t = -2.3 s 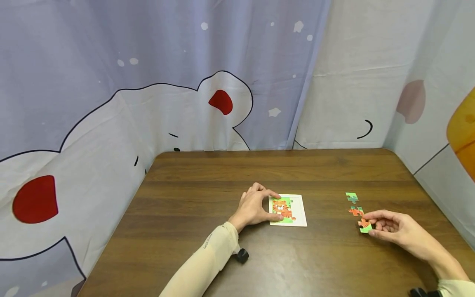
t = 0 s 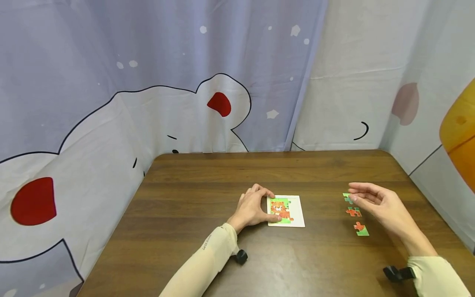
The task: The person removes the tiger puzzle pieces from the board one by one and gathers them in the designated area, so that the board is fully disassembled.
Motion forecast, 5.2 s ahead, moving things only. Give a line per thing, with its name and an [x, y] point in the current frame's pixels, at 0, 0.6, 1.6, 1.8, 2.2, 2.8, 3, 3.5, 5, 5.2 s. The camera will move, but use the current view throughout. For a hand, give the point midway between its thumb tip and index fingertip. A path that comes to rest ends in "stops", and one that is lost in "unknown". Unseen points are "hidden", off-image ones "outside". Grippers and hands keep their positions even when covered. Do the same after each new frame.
right hand: [345, 192] [305, 183] [284, 200] stops

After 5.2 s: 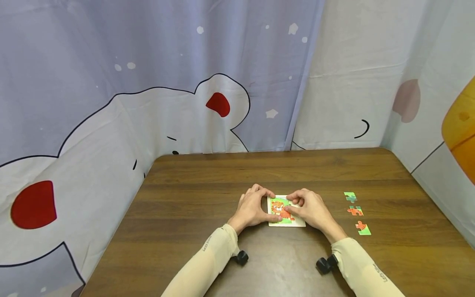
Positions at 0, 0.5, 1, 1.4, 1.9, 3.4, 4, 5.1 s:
mostly green edge puzzle piece: [284, 201] [284, 202] [287, 200] [308, 189] [330, 185] [328, 197] stops
right hand: [283, 203] [283, 203] [287, 200] [307, 189] [328, 186] [327, 194] [321, 183] [285, 203]

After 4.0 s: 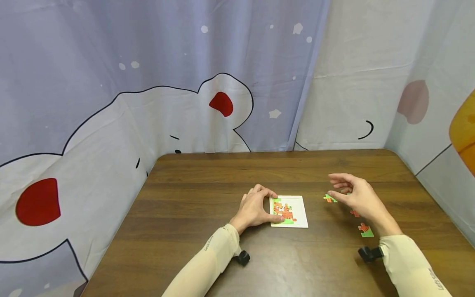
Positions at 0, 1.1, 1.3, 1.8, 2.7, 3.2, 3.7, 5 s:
right hand: [324, 184] [287, 204] [286, 206] [284, 210] [284, 209] [284, 209] [284, 208] [289, 204]

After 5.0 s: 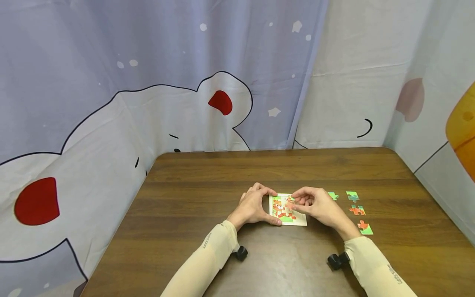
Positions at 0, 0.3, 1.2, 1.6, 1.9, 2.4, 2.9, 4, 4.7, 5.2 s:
orange center puzzle piece: [290, 205] [300, 197] [337, 202] [335, 208] stops
right hand: [289, 202] [299, 197] [335, 201] [334, 205] [333, 207] [332, 208] [332, 207] [316, 188] [290, 204] [287, 212]

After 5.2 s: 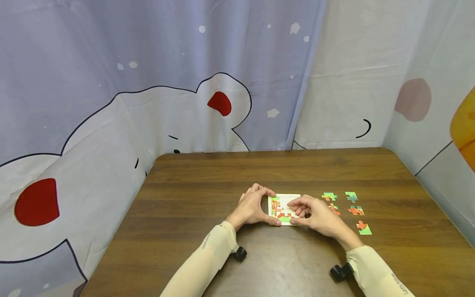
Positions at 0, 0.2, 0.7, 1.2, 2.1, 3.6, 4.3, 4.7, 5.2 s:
orange and green edge puzzle piece: [286, 219] [286, 219] [285, 218] [286, 218] [286, 217] [325, 196] [340, 211] [341, 224] [341, 227]
right hand: [286, 213] [285, 215] [285, 218] [285, 217] [287, 215] [326, 195] [342, 209] [341, 220] [341, 224]

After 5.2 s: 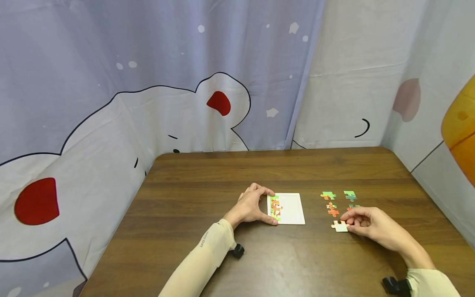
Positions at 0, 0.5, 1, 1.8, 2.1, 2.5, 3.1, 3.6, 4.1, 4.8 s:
left hand: [273, 208] [273, 208] [273, 208] [273, 208] [273, 207] [273, 207] [273, 207] [273, 204] [270, 199] [270, 199]
right hand: [340, 222] [341, 219] [339, 203] [304, 186] [290, 188] [280, 195] [277, 201] stops

